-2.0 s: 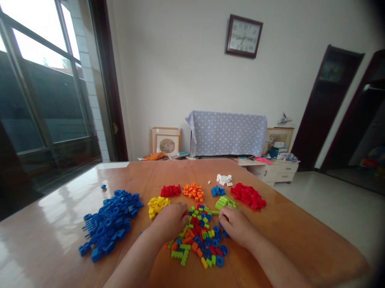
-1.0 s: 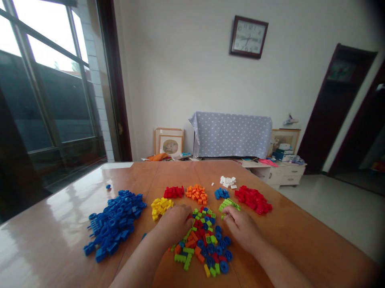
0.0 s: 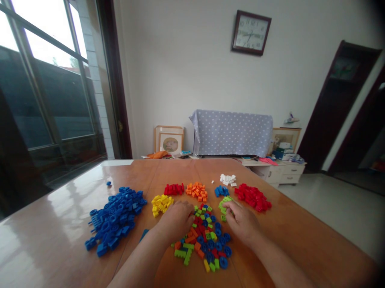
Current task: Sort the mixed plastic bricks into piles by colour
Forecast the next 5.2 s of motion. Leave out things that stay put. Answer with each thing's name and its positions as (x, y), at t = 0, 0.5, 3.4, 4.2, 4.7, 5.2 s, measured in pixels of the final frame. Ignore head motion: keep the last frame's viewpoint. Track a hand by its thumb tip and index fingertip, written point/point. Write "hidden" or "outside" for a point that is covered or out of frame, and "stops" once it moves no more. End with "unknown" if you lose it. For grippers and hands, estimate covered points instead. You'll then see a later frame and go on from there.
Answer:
small lime green brick: hidden hidden hidden (204, 211) (204, 209) (218, 197)
left hand: (194, 216)/(192, 219) (194, 217)/(192, 218) (193, 218)/(195, 213) (192, 217)/(197, 208) (197, 222)/(201, 206) (196, 220)/(201, 210)
right hand: (229, 213)/(223, 209) (237, 206)/(236, 203) (231, 206)/(227, 206) (219, 213)/(216, 216) (206, 210)/(206, 212) (222, 199)/(221, 200)

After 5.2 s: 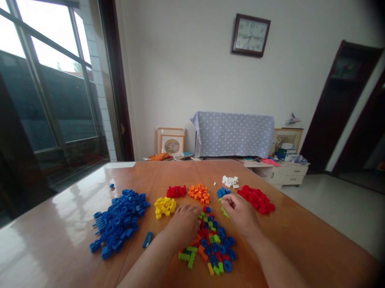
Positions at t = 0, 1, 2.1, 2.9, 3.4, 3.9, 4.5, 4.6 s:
small lime green brick: (221, 199) (239, 205) hidden hidden hidden hidden hidden hidden
small lime green brick: hidden hidden (212, 217) (238, 205) (237, 197) hidden hidden hidden
left hand: (199, 222)/(204, 212) (196, 217)/(200, 214) (205, 222)/(215, 222) (200, 217)/(205, 213) (201, 218)/(205, 218) stops
right hand: (225, 201)/(224, 202) (240, 208)/(240, 210) (216, 220)/(210, 218) (240, 205)/(243, 210) (240, 199)/(240, 201) (241, 199)/(239, 201) (215, 216)/(211, 215) (212, 220)/(208, 219)

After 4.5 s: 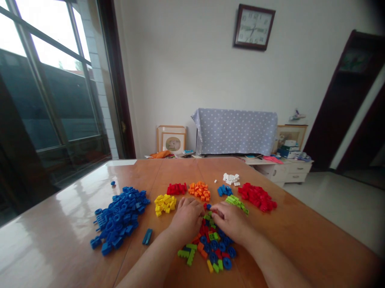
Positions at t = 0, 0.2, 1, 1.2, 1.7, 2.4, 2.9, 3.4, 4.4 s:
small lime green brick: (208, 215) (208, 214) (228, 196) (230, 197) (229, 198) hidden hidden hidden hidden
small lime green brick: hidden hidden hidden hidden hidden (209, 218) (209, 218) (208, 218) (236, 210)
left hand: (199, 219)/(204, 219) (199, 218)/(205, 219) (198, 214)/(203, 209) (196, 212)/(200, 210) (194, 212)/(196, 211) (198, 218)/(204, 214) (199, 218)/(204, 214) (199, 220)/(205, 216) (200, 221)/(202, 217)
right hand: (215, 214)/(211, 213) (211, 217)/(208, 217) (229, 198)/(230, 199) (234, 199)/(235, 200) (233, 200)/(232, 199) (214, 214)/(211, 215) (214, 215)/(213, 216) (213, 215)/(212, 218) (236, 212)/(237, 210)

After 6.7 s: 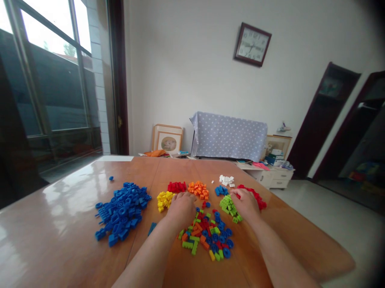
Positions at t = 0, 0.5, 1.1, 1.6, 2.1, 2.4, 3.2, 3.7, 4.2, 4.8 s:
small lime green brick: hidden hidden hidden hidden hidden hidden hidden (195, 215) (233, 205) hidden
left hand: (193, 207)/(196, 205) (195, 209)/(196, 207) (197, 210)/(198, 206) (197, 211)/(196, 207) (195, 210)/(197, 207) (188, 197)/(193, 195) (183, 187)/(187, 188) (186, 188)/(189, 190) (190, 190)/(191, 192) (191, 190)/(192, 193)
right hand: (233, 195)/(230, 194) (211, 216)/(207, 215) (233, 200)/(231, 196) (228, 207)/(226, 204) (226, 203)/(223, 203) (217, 212)/(216, 205) (203, 225)/(202, 211) (197, 216)/(194, 214) (233, 206)/(232, 204) (232, 211)/(228, 210)

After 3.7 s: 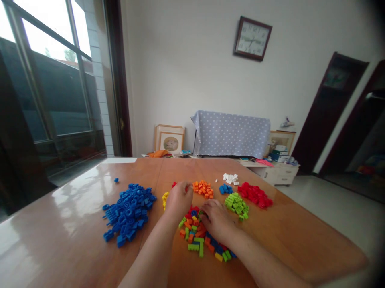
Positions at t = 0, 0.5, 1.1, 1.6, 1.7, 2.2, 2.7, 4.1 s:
small lime green brick: (201, 214) (239, 203) hidden hidden hidden hidden hidden hidden
left hand: (191, 187)/(194, 189) (195, 189)/(196, 191) (196, 190)/(197, 193) (194, 189)/(195, 191) (194, 189)/(195, 191) (191, 187)/(193, 190) (190, 186)/(192, 191) (182, 204)/(185, 208)
right hand: (203, 215)/(200, 213) (239, 205)/(237, 202) (238, 209)/(234, 209) (224, 204)/(219, 198) (221, 202)/(216, 197) (214, 199)/(209, 195) (215, 198)/(211, 194) (206, 216)/(203, 217)

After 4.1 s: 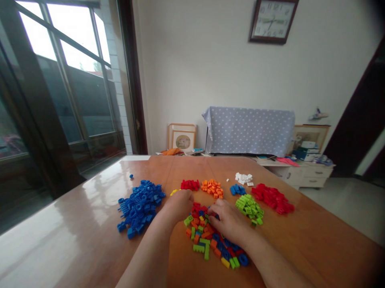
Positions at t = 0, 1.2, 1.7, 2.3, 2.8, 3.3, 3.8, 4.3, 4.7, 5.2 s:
small lime green brick: (208, 216) (229, 206) (248, 201) hidden hidden hidden hidden hidden hidden hidden
small lime green brick: hidden hidden hidden hidden hidden (216, 204) (246, 197) (244, 198) (245, 199) hidden
left hand: (189, 202)/(191, 207) (192, 207)/(194, 212) (189, 207)/(190, 209) (188, 223)/(191, 222) (191, 219)/(197, 216) (215, 210)/(217, 207) (216, 205)/(218, 206) (213, 209)/(220, 208) (211, 210)/(221, 208) (219, 210)/(223, 199)
right hand: (212, 217)/(210, 217) (232, 205)/(234, 210) (248, 202)/(250, 207) (232, 200)/(232, 204) (228, 201)/(229, 206) (218, 208)/(216, 207) (247, 201)/(248, 202) (246, 207)/(244, 203) (247, 206)/(245, 204) (222, 208)/(223, 209)

